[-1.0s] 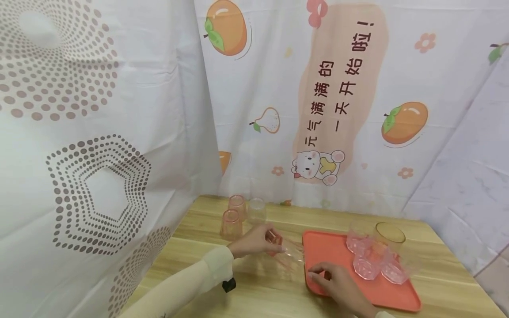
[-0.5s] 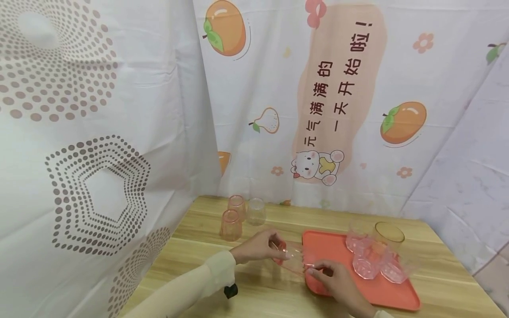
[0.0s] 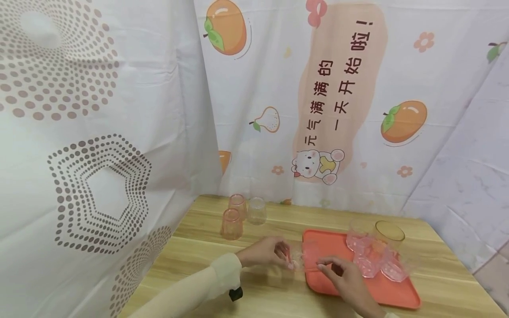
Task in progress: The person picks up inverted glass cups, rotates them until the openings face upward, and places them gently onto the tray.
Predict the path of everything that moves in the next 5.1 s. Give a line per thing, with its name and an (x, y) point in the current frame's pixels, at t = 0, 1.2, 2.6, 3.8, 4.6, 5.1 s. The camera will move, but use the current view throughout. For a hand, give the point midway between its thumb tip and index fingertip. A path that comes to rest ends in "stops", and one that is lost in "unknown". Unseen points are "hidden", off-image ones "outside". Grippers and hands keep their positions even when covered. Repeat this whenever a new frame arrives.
pink glass cup: (302, 257) (333, 245) (333, 233) stops
left hand: (290, 262) (303, 287) stops
right hand: (318, 268) (341, 256) (335, 238) (336, 238) (326, 265) (316, 290)

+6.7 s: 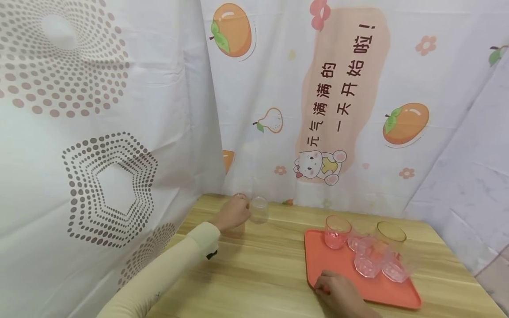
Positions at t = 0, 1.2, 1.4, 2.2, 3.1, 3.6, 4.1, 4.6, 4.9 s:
pink glass cup: (234, 229) (236, 222) (236, 222) (235, 223) (249, 229) (259, 235) (266, 238) (271, 242) (275, 245)
left hand: (246, 214) (236, 219) (236, 217) (235, 220) (248, 225) (254, 230) (259, 238) (267, 243) (271, 244)

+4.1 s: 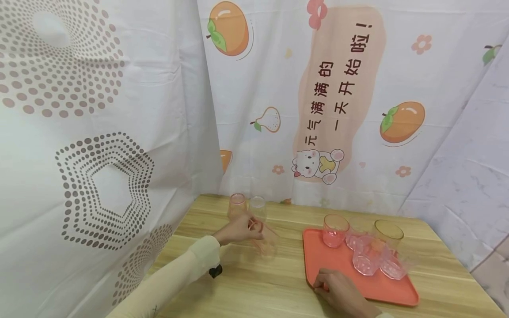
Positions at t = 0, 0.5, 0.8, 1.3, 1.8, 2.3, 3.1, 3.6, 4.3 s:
pink glass cup: (264, 238) (270, 242) (274, 245) (281, 249) (286, 252) (287, 252) (290, 252) (299, 253) (319, 244)
left hand: (258, 238) (265, 243) (270, 243) (276, 248) (280, 251) (282, 251) (281, 253) (279, 261) (290, 278)
right hand: (314, 296) (314, 296) (312, 288) (308, 276) (301, 275) (302, 271) (306, 265) (314, 262) (329, 256)

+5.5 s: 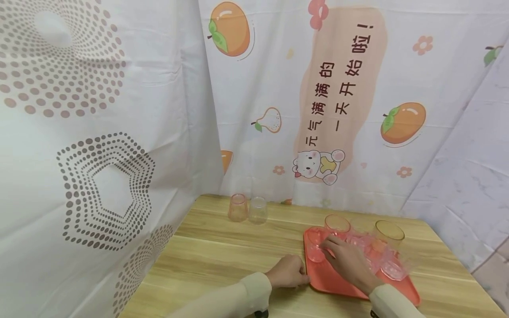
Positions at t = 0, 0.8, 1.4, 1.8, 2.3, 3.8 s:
right hand: (320, 255) (321, 249) (321, 246) (323, 251) (321, 272) (315, 295)

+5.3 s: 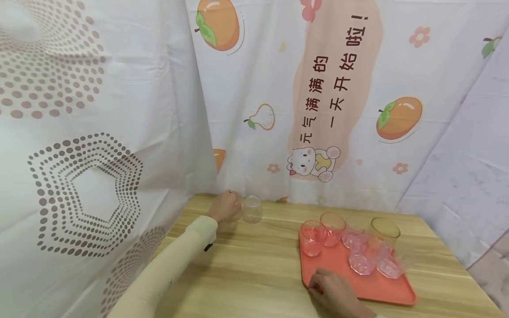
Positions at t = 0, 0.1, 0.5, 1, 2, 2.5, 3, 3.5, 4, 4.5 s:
pink glass cup: (235, 208) (235, 208) (235, 208) (233, 207) (230, 208) (230, 213) (230, 217) (233, 222) (239, 228) (246, 236)
left hand: (235, 206) (234, 202) (231, 202) (233, 201) (232, 202) (231, 206) (231, 211) (237, 214) (244, 221) (250, 228)

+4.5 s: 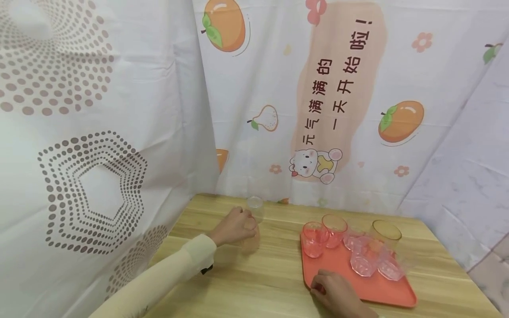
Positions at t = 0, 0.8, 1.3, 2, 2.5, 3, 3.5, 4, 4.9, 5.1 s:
pink glass cup: (249, 236) (261, 250) (270, 256) (281, 258) (288, 261) (301, 262) (321, 256) (331, 261) (336, 256) (336, 255)
left hand: (252, 228) (265, 241) (273, 247) (280, 253) (281, 256) (284, 267) (290, 279) (299, 286) (302, 288) (303, 289)
right hand: (311, 297) (311, 297) (310, 295) (300, 285) (305, 270) (314, 270) (330, 272) (336, 270) (341, 268) (337, 266)

